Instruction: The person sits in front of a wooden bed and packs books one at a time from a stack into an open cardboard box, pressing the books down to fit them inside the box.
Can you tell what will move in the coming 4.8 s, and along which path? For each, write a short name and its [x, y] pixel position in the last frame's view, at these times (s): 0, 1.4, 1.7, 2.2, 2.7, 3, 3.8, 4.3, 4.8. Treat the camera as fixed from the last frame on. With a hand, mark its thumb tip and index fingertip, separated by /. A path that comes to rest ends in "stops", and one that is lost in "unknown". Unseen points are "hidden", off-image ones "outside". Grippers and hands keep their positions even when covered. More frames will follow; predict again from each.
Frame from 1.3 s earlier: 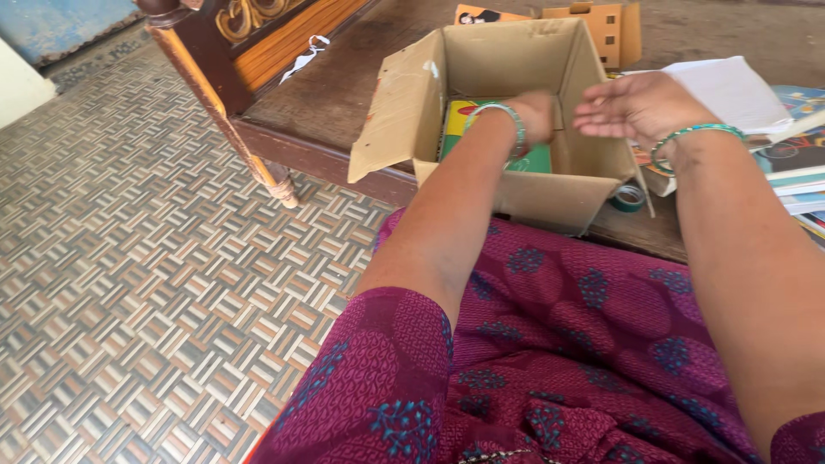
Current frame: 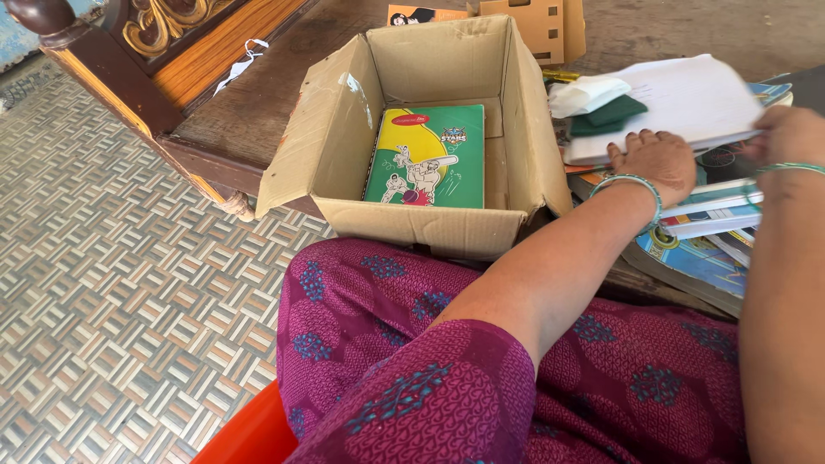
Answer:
white coverless lined notebook: [670, 106] [791, 88] [818, 46] [587, 49] [464, 99] [459, 111] [441, 148] stops
left hand: [680, 158]/[660, 137] [700, 161]/[686, 151] [709, 120]/[705, 112] [476, 69]/[482, 43] [386, 132]/[386, 127] [386, 138]/[392, 145] [399, 170]/[403, 177] stops
right hand: [747, 118]/[756, 125] outside outside [646, 98]/[640, 95] [532, 96]/[548, 104] [529, 110]/[547, 113] [505, 182]/[508, 179] [508, 181]/[511, 188] [510, 184]/[512, 191]

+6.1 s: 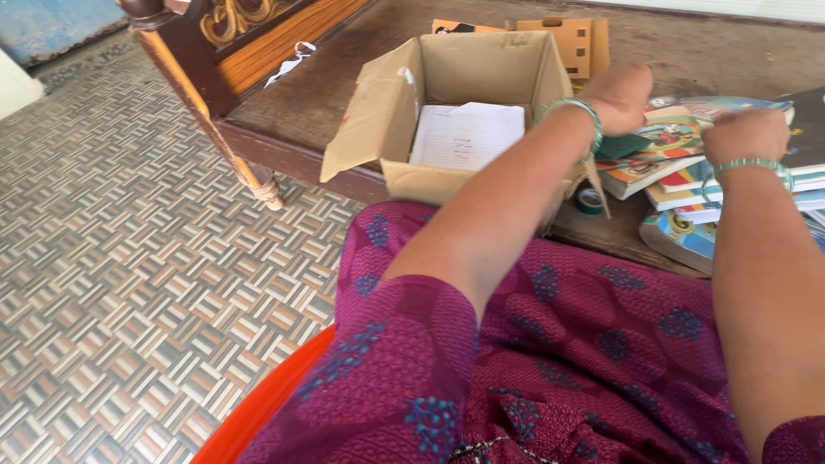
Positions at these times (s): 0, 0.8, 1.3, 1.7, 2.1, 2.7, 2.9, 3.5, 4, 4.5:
orange and peach Telugu textbook: [660, 144] [699, 136] [699, 157] [757, 143] [768, 74] [533, 64] [483, 105] [473, 148] stops
left hand: [637, 110]/[636, 100] [654, 198]/[661, 178] [662, 205]/[672, 195] [744, 199]/[713, 191] [718, 147]/[735, 113] [466, 100]/[474, 97] [447, 114]/[447, 109] [450, 164]/[442, 152] stops
right hand: [708, 126]/[714, 118] [779, 135]/[780, 130] [775, 164]/[755, 163] [816, 156]/[803, 157] outside/[818, 134] [577, 137]/[581, 122] [525, 154]/[536, 150] [520, 176]/[519, 177] stops

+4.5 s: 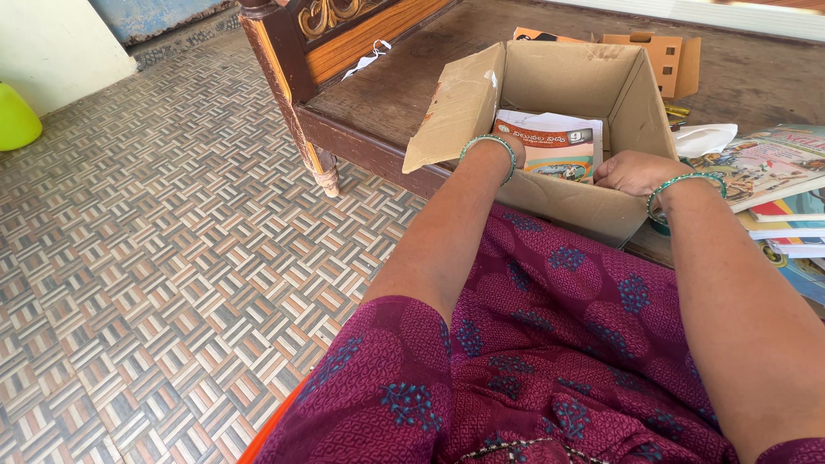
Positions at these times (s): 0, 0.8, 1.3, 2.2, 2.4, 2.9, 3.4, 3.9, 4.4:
English class IX textbook: [767, 164] [767, 164] [767, 164] [796, 160] [794, 177] [795, 208] outside outside outside
left hand: [518, 168]/[511, 165] [518, 163]/[511, 166] [726, 147]/[716, 140] outside/[785, 218] outside/[796, 201] [719, 216]/[670, 204] [751, 191]/[695, 194] outside/[780, 209] outside/[806, 127]
right hand: [592, 190]/[587, 194] [599, 186]/[598, 194] [753, 200]/[763, 214] outside/[812, 182] outside outside outside outside unknown

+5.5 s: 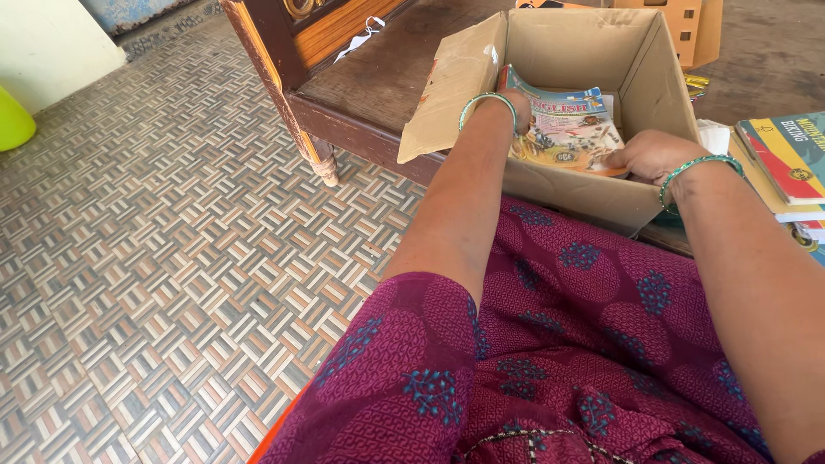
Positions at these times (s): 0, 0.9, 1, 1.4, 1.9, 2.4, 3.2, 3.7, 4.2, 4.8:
English class IX textbook: [562, 129] [560, 132] [561, 133] [559, 132] [556, 134] [555, 134] [556, 135] [544, 131] stops
black Mountain Biking notebook: [797, 152] [797, 152] [797, 152] [797, 152] [797, 152] [797, 152] [797, 152] [797, 152] [797, 152] outside
left hand: [529, 136]/[516, 121] [518, 151]/[508, 137] [518, 151]/[507, 137] [517, 154]/[507, 140] [518, 156]/[509, 141] [517, 155]/[509, 141] [516, 154]/[508, 140] [655, 116]/[632, 114] outside [774, 203]/[783, 194]
right hand: [605, 157]/[609, 167] [602, 179]/[612, 186] [601, 179]/[613, 185] [599, 180]/[614, 187] [596, 177]/[603, 186] [602, 187]/[598, 187] [595, 186]/[586, 185] [715, 100]/[709, 95] outside outside

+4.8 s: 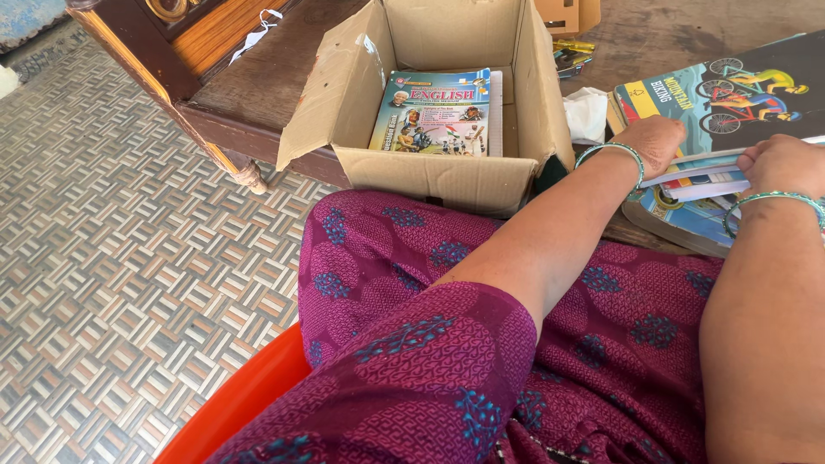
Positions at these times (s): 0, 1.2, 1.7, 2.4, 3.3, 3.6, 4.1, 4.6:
black Mountain Biking notebook: [737, 103] [770, 124] [806, 83] outside [447, 105] stops
left hand: [665, 155]/[671, 145] [727, 172]/[692, 130] [763, 114]/[697, 106] [530, 12]/[530, 24] [421, 100]/[420, 103] [426, 108]/[424, 107] [432, 118]/[430, 110] [445, 133]/[446, 124]
right hand: [765, 138]/[763, 137] [822, 147]/outside outside [675, 19]/[671, 7] [504, 113]/[536, 116] [504, 133]/[528, 132] [511, 148]/[528, 142] [507, 153]/[500, 129]

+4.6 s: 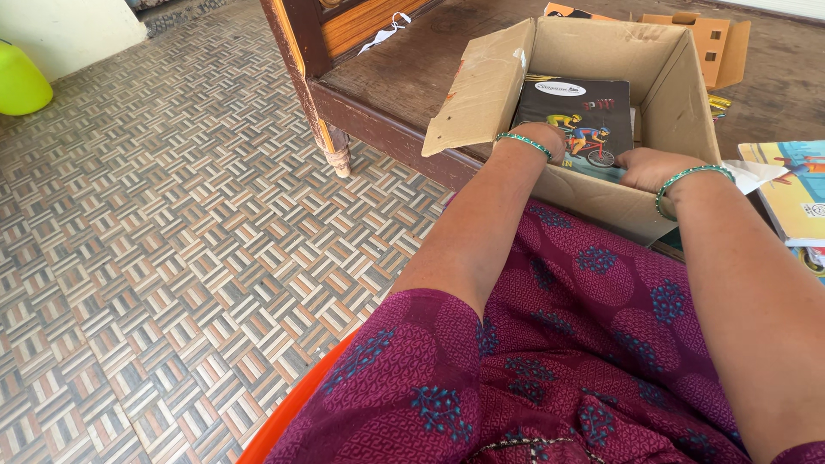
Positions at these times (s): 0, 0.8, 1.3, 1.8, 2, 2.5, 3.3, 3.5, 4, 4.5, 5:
black Mountain Biking notebook: [576, 130] [575, 123] [581, 120] [617, 126] stops
blue Moments textbook: [795, 188] [795, 188] [795, 188] [795, 188] [795, 188] outside outside outside outside [625, 82] [609, 97]
left hand: [551, 160]/[552, 151] [547, 153]/[551, 145] [545, 152]/[552, 143] [624, 133]/[628, 121] [767, 128]/[769, 116] [796, 238]/[797, 238] outside outside outside [557, 65]/[552, 74] [551, 72]/[544, 76]
right hand: [615, 191]/[607, 167] [608, 190]/[605, 184] [608, 187]/[604, 186] [670, 114]/[666, 113] [789, 121]/[791, 119] outside outside outside outside [671, 101]/[673, 111] [651, 124]/[657, 133]

